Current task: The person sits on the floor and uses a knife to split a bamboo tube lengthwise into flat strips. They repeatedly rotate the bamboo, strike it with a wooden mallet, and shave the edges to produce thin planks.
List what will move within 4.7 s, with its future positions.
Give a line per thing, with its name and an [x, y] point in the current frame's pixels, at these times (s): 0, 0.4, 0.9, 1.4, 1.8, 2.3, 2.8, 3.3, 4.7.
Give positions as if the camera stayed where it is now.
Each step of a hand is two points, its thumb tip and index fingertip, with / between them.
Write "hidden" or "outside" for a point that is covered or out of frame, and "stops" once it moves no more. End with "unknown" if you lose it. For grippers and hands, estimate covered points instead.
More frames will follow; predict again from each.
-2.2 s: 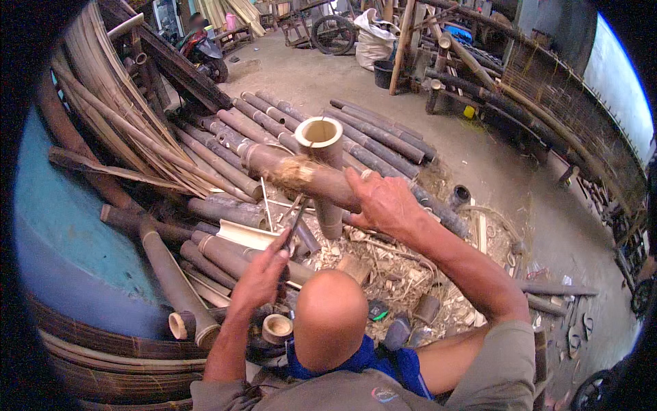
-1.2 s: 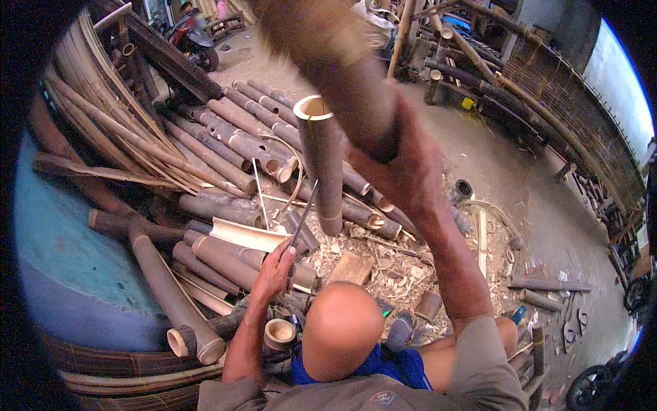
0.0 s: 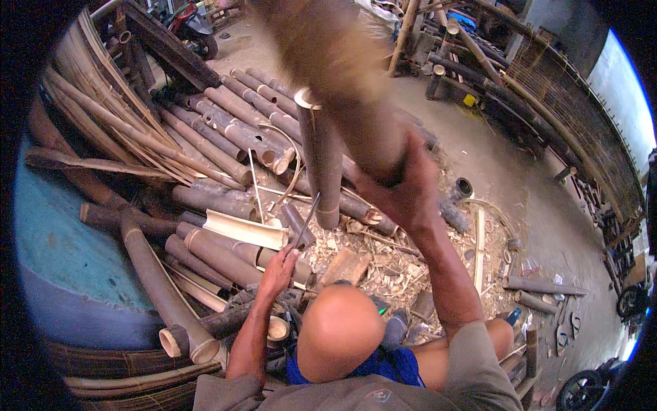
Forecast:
frayed bamboo mallet: [337, 72] [324, 196] [339, 213] [340, 206] [385, 95] [354, 232] [415, 267] [425, 290] [430, 279]
long knife with dark handle: [307, 223] [310, 230] [313, 237] [315, 233] [310, 233] [320, 243] [336, 239] [351, 243] [371, 279]
dark bamboo length: [322, 164] [327, 156] [339, 154] [333, 153] [323, 162] [329, 144] [363, 163] [396, 219] [393, 228]
left hand: [296, 253]/[293, 246] [302, 250]/[299, 242] [308, 252]/[304, 244] [310, 253]/[307, 245] [303, 256]/[301, 249] [316, 256]/[315, 250] [328, 257]/[329, 260] [338, 265]/[334, 258] [408, 247]/[415, 218]
right hand: [353, 174]/[392, 124] [358, 238]/[371, 206] [365, 248]/[378, 217] [367, 249]/[379, 220] [379, 199]/[410, 160] [372, 280]/[390, 255] [403, 296]/[410, 295] [421, 288]/[416, 296] [368, 291]/[370, 294]

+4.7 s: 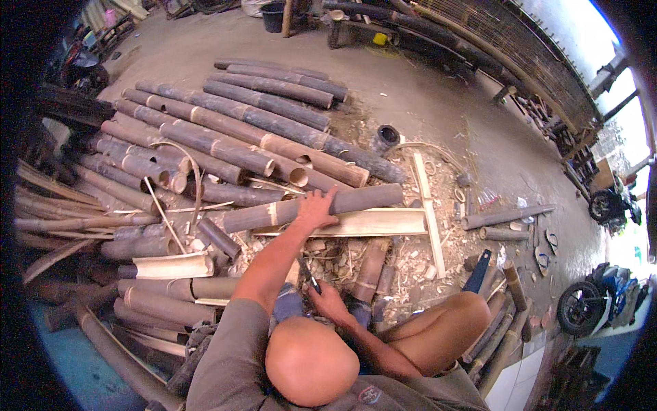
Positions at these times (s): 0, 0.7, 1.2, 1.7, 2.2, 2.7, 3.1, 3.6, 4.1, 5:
long knife with dark handle: [308, 272] [289, 248] [281, 260] [349, 215] [346, 209] [349, 205] [326, 222] [232, 235] [325, 272] [323, 226]
dark bamboo length: [313, 208] [300, 157] [188, 152] [131, 243] [130, 282] [139, 292] [124, 301] [123, 296] [191, 217] [238, 166]
split bamboo half: [354, 223] [354, 223] [354, 223] [354, 223] [354, 223] [354, 223] [354, 223] [182, 233] [195, 250] [195, 250]
left hand: [336, 223]/[334, 189] [278, 170]/[276, 159] [182, 166]/[177, 160] [118, 248]/[116, 244] [125, 289]/[124, 285] [129, 297]/[131, 291] [123, 308]/[124, 302] [114, 308]/[110, 297] [177, 230]/[160, 220] [233, 150]/[210, 119]
right hand: [309, 287]/[314, 287] [301, 285]/[303, 294] [289, 297]/[293, 301] [332, 247]/[331, 252] [332, 223]/[335, 232] [340, 210]/[341, 220] [317, 232]/[315, 239] [251, 277]/[255, 274] [335, 315]/[340, 307] [329, 287]/[334, 284]

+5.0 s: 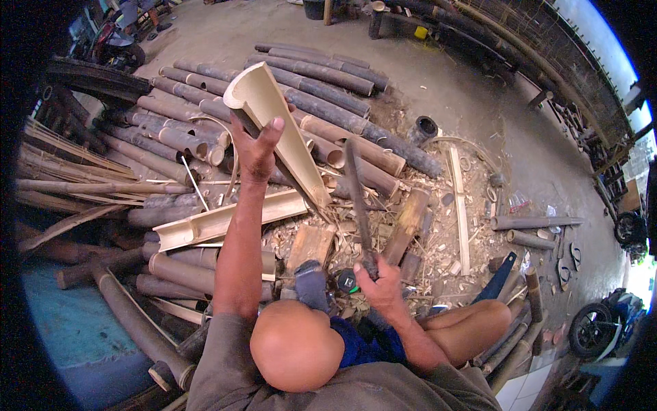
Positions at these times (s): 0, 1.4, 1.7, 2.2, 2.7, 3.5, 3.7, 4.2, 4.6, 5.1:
long knife with dark handle: [359, 206] [359, 236] [359, 208] [365, 213] [401, 172] [347, 204] [343, 182] [369, 169] [304, 181] [286, 192]
dark bamboo length: [282, 139] [293, 153] [277, 151] [304, 164] [338, 175] [345, 230] [348, 224] [356, 226] [340, 240] [332, 235]
left hand: [281, 120]/[258, 92] [263, 115]/[273, 115] [242, 117]/[242, 113] [319, 118]/[236, 88] [356, 166]/[303, 120] [354, 231]/[328, 216] [356, 230]/[332, 215] [365, 239]/[343, 213] [342, 244]/[326, 225] [334, 242]/[314, 218]
right hand: [358, 266]/[363, 264] [372, 282]/[379, 279] [366, 263]/[373, 266] [364, 270]/[367, 272] [393, 258]/[399, 252] [366, 286]/[383, 265] [367, 282]/[385, 258] [376, 277]/[388, 256] [350, 282]/[370, 251] [340, 288]/[361, 255]

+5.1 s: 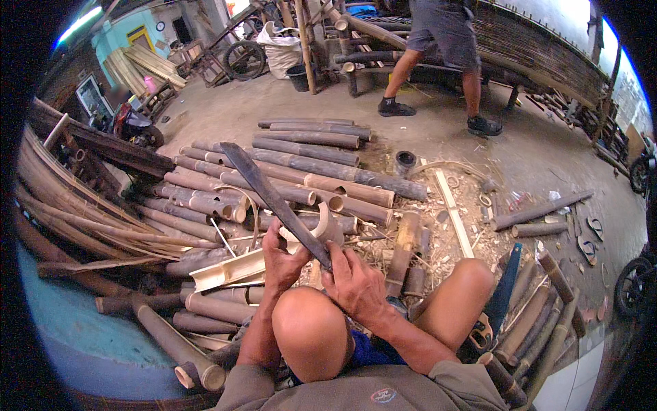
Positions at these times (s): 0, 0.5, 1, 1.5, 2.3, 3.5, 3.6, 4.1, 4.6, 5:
long knife with dark handle: [277, 206] [295, 197] [311, 191] [316, 179] [326, 152] [346, 98] [368, 107] [340, 151] [340, 203] [361, 233]
dark bamboo length: [313, 234] [314, 230] [318, 226] [323, 219] [328, 204] [342, 179] [333, 172] [330, 204] [318, 212] [330, 219]
left hand: [316, 239]/[299, 224] [317, 235]/[300, 227] [326, 229]/[308, 219] [334, 233]/[320, 214] [338, 226]/[333, 209] [351, 214]/[346, 200] [338, 226]/[332, 198] [329, 71]/[313, 75] [294, 152]/[288, 152] [323, 191]/[316, 186]
right hand: [325, 272]/[332, 242] [328, 268]/[338, 245] [335, 259]/[345, 244] [339, 250]/[351, 238] [347, 219]/[361, 211] [379, 181]/[393, 180] [373, 184]/[386, 182] [373, 193]/[392, 187] [355, 230]/[367, 221] [369, 255]/[369, 244]

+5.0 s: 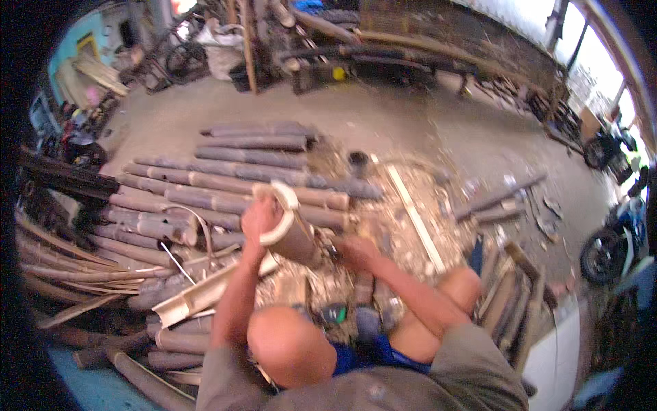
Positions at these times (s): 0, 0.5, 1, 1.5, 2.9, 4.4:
long knife with dark handle: [324, 245] [324, 233] [327, 239] [321, 238] [324, 273] [317, 205]
dark bamboo length: [291, 234] [276, 219] [287, 212] [288, 208] [278, 241] [275, 216]
left hand: [280, 205]/[271, 201] [280, 190]/[272, 185] [283, 185]/[276, 178] [283, 185]/[275, 174] [264, 228]/[255, 234] [252, 184]/[254, 174]
right hand: [336, 266]/[334, 255] [330, 247]/[336, 239] [338, 253]/[345, 248] [327, 259]/[337, 253] [335, 289]/[345, 288] [337, 265]/[345, 264]

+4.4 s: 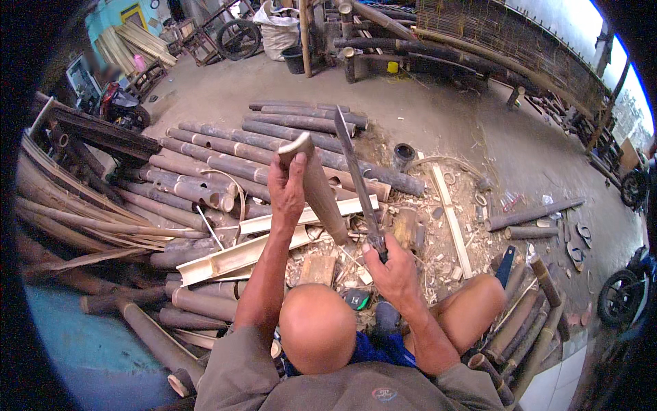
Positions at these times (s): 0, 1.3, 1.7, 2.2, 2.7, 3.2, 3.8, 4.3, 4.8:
long knife with dark handle: [359, 185] [304, 166] [326, 157] [348, 143] [364, 100] [337, 156] [354, 199] [364, 162] [358, 199]
dark bamboo length: [316, 190] [333, 213] [329, 211] [350, 208] [358, 188] [358, 212] [343, 204] [351, 187] [343, 184]
left hand: [299, 155]/[302, 147] [326, 208]/[328, 201] [345, 225]/[346, 214] [359, 230]/[355, 220] [345, 231]/[345, 218] [357, 193]/[346, 182] [332, 161]/[319, 144] [356, 144]/[347, 134] [344, 146]/[330, 139]
right hand: [369, 247]/[377, 248] [341, 242]/[355, 224] [352, 231]/[368, 228] [378, 224]/[393, 217] [404, 207]/[424, 209] [379, 206]/[390, 195] [366, 221]/[373, 209] [377, 182]/[384, 170] [363, 220]/[370, 212]

